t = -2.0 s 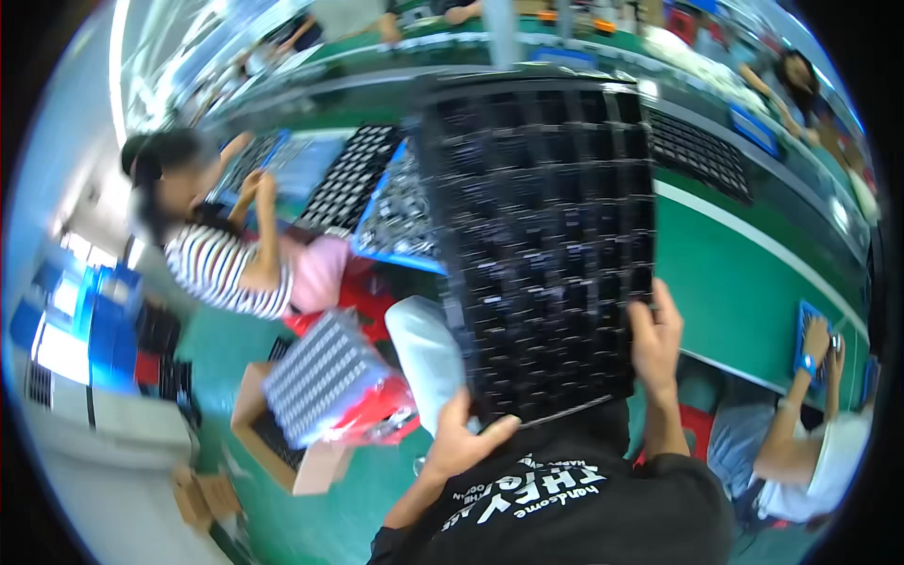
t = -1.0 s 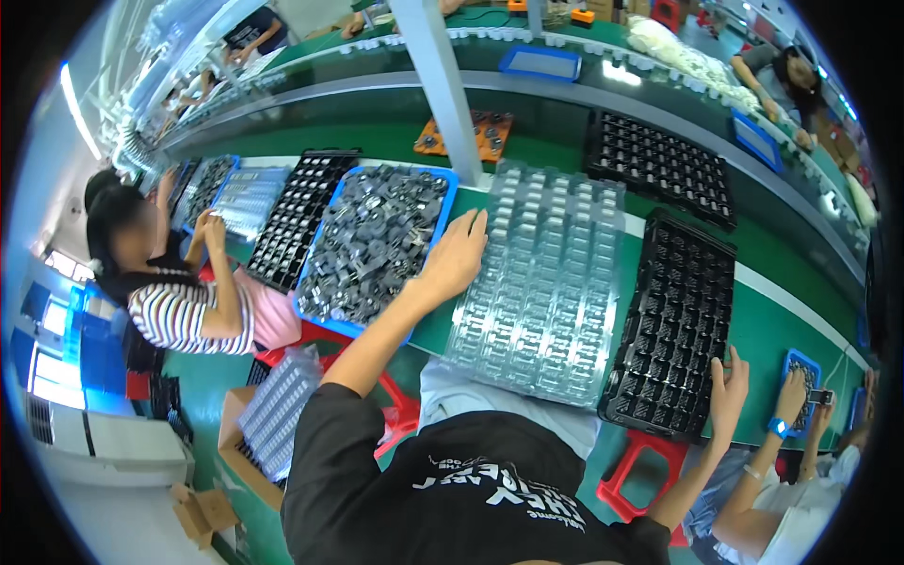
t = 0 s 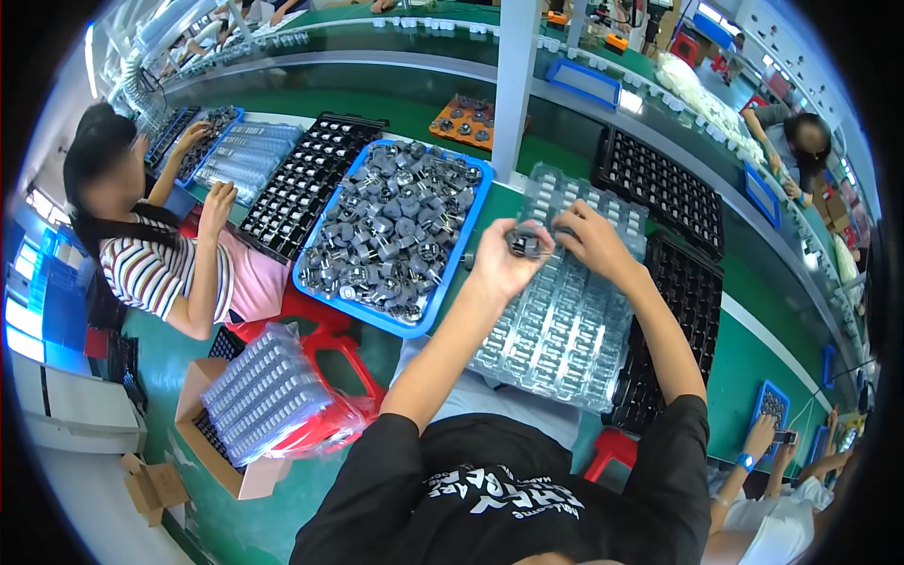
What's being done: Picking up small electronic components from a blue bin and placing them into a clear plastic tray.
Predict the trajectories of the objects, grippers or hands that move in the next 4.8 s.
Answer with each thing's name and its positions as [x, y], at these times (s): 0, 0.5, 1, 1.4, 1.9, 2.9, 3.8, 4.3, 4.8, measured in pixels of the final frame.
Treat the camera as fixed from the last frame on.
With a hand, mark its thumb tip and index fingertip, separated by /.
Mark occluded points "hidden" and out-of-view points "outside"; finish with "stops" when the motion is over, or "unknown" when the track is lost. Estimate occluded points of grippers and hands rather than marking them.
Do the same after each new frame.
handful of gray pronged components: [525, 242] [535, 240] [553, 254] [560, 267] [554, 271] [553, 275] [553, 275] [552, 271] [548, 267]
small round silver component: hidden hidden [590, 276] [582, 288] [570, 285] [573, 294] [572, 297] [565, 298] [575, 292]
left hand: [512, 220]/[528, 220] [559, 226]/[569, 229] [566, 273]/[577, 252] [569, 283]/[568, 262] [566, 262]/[570, 273] [573, 282]/[570, 288] [574, 282]/[569, 289] [571, 283]/[567, 282] [566, 287]/[568, 273]
right hand: [563, 235]/[557, 225] [566, 235]/[567, 224] [590, 285]/[589, 264] [584, 300]/[588, 274] [571, 307]/[578, 289] [572, 309]/[578, 289] [572, 310]/[578, 290] [569, 308]/[575, 286] [577, 302]/[580, 285]

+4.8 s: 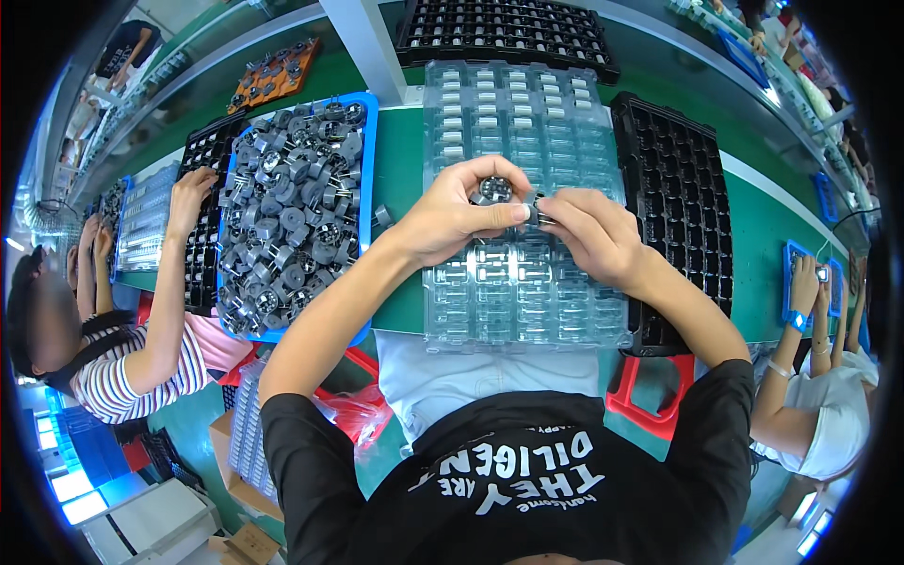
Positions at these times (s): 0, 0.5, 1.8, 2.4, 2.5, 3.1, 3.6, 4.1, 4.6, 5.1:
handful of gray pronged components: [492, 192] [495, 191] [490, 185] [497, 180] [502, 181] [508, 194] [478, 201] [472, 203] [481, 207] [474, 222]
small round silver component: [541, 212] [551, 164] hidden hidden hidden hidden hidden hidden hidden [628, 116]
small round silver component: hidden hidden hidden hidden [569, 119] [531, 196] [528, 206] [527, 212] [523, 196] [658, 135]
left hand: [526, 210]/[523, 189] [524, 206]/[534, 157] [511, 195]/[504, 166] [512, 202]/[528, 171] [510, 199]/[525, 167] [517, 218]/[506, 181] [519, 230]/[509, 193] [520, 234]/[511, 199] [532, 226]/[509, 186] [495, 196]/[507, 176]
right hand: [549, 222]/[544, 202] [573, 168]/[566, 161] [596, 110]/[589, 101] [593, 99]/[590, 89] [576, 116]/[575, 105] [546, 208]/[533, 178] [546, 218]/[534, 188] [544, 227]/[529, 193] [548, 199]/[545, 195] [666, 137]/[666, 133]

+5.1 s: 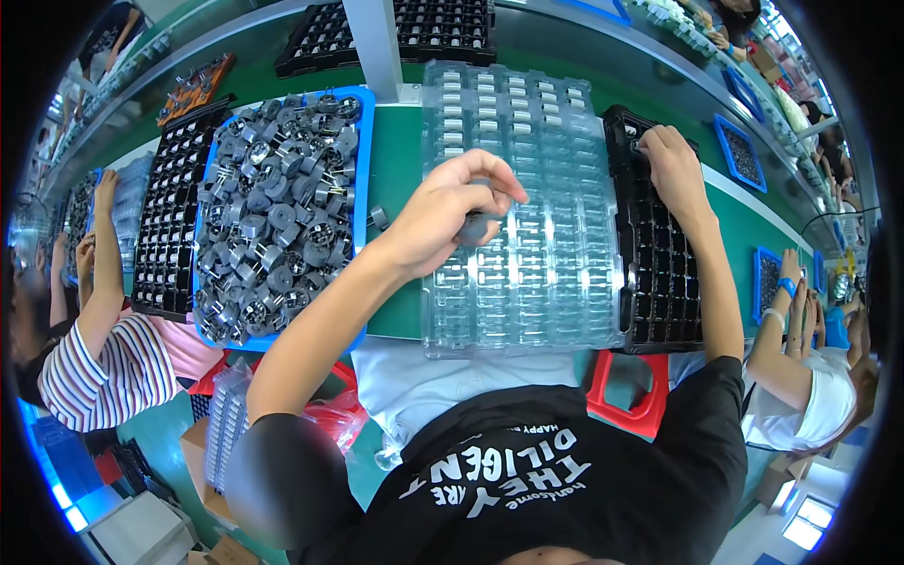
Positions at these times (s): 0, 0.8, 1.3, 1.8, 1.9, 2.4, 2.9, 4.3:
handful of gray pronged components: [475, 226] [468, 238] [507, 184] [514, 197] [513, 198] [515, 209] [519, 209] [482, 163]
small round silver component: hidden hidden hidden [539, 197] [537, 200] [534, 209] [536, 210] [638, 170]
left hand: [497, 201]/[510, 182] [508, 172]/[522, 188] [516, 203]/[529, 170] [523, 223]/[521, 185] [521, 226]/[519, 189] [523, 239]/[519, 200] [529, 240]/[522, 201] [479, 138]/[463, 155]
right hand: [650, 150]/[651, 146] [589, 110]/[577, 101] [589, 106]/[588, 96] [550, 213]/[541, 181] [550, 216]/[543, 183] [547, 219]/[539, 187] [547, 222]/[541, 189] [645, 174]/[642, 164]

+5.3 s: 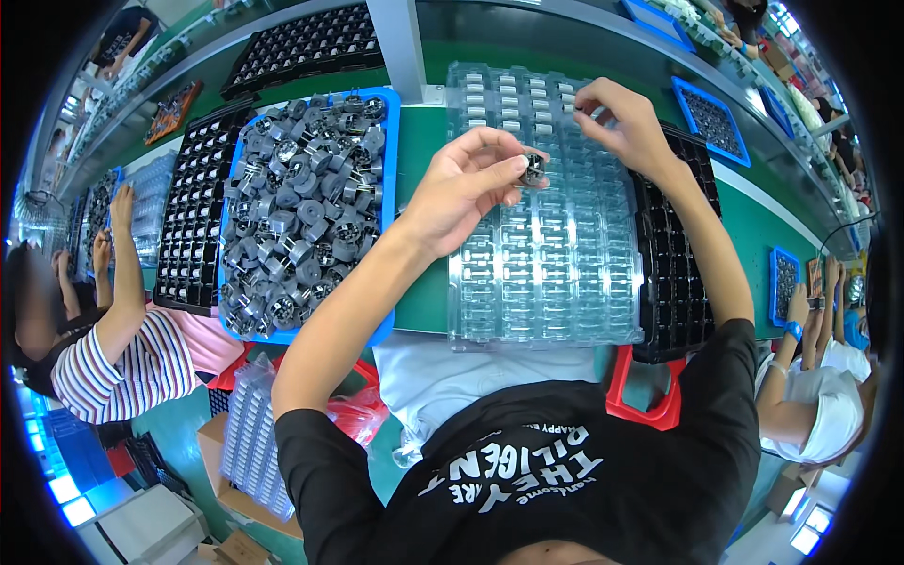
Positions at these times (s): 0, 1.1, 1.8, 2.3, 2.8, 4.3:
handful of gray pronged components: [533, 167] [544, 186] [546, 187] [539, 184] hidden hidden
small round silver component: [578, 113] [559, 189] [555, 192] [556, 187] [671, 215] [663, 228]
left hand: [522, 163]/[527, 142] [531, 191]/[528, 168] [533, 191]/[533, 170] [539, 200]/[528, 172] [501, 185]/[494, 172] [318, 252]/[294, 252]
right hand: [582, 118]/[582, 106] [568, 197]/[558, 174] [567, 199]/[559, 174] [571, 196]/[569, 185] [668, 217]/[666, 210] [666, 200]/[670, 187]

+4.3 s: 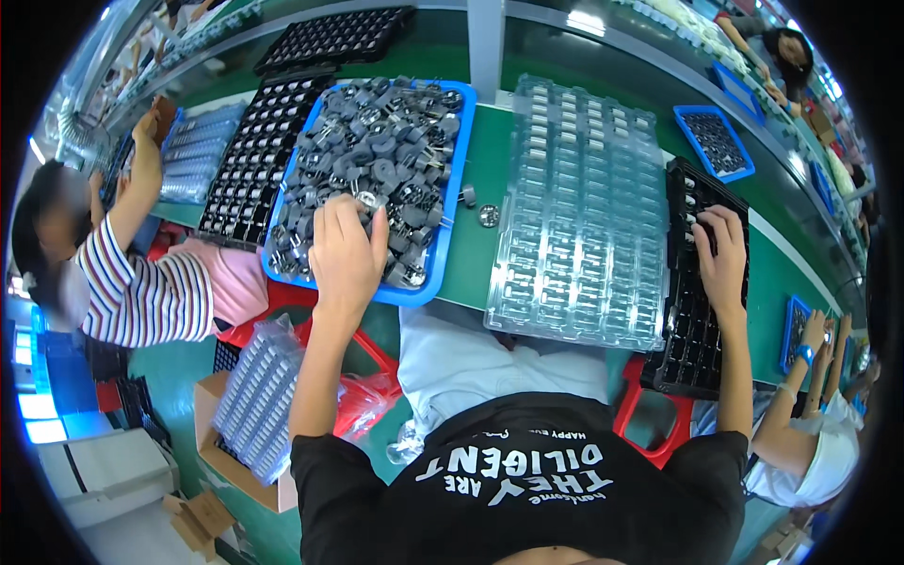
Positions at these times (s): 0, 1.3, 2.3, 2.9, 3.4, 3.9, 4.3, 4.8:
handful of gray pronged components: [360, 215] [536, 213] [547, 198] [548, 209] [546, 213] [544, 211] [544, 210] [561, 212]
small round silver component: hidden hidden [597, 192] [593, 216] [593, 229] [588, 227] [588, 211] [696, 254]
left hand: [380, 212]/[358, 206] [551, 174]/[557, 179] [577, 217]/[570, 187] [584, 230]/[563, 187] [587, 243]/[568, 193] [591, 242]/[572, 201] [562, 214]/[566, 193] [576, 224]/[574, 195]
right hand: [698, 228]/[703, 217] [570, 145]/[566, 136] [600, 208]/[590, 179] [591, 235]/[590, 203] [594, 243]/[588, 215] [593, 240]/[582, 212] [600, 218]/[598, 212] [705, 265]/[708, 261]

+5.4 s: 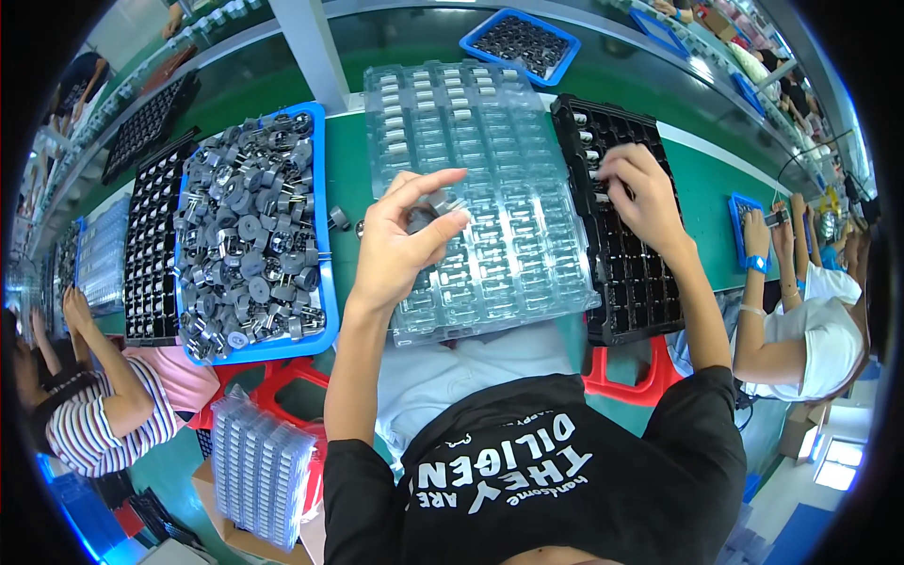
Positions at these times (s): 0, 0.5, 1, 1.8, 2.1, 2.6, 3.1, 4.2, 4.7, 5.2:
handful of gray pronged components: [428, 212] [426, 181] [434, 184] [435, 197] [436, 200] [440, 206] [396, 218] [395, 204] [428, 198] [407, 200]
small round silver component: hidden hidden [455, 116] [454, 184] [455, 189] [460, 195] [433, 184] [611, 221] [605, 215] hidden
left hand: [466, 218]/[463, 181] [424, 193]/[429, 161] [422, 189]/[427, 161] [431, 199]/[436, 172] [433, 200]/[438, 175] [438, 200]/[443, 175] [443, 200]/[421, 185] [383, 178]/[394, 153] [447, 194]/[454, 175] [384, 171]/[416, 149]
right hand: [613, 180]/[606, 173] [479, 119]/[462, 113] [463, 118]/[458, 106] [472, 191]/[454, 164] [472, 200]/[455, 168] [472, 206]/[455, 176] [455, 181]/[448, 168] [621, 231]/[624, 226] [603, 205]/[608, 200] [408, 149]/[401, 143]

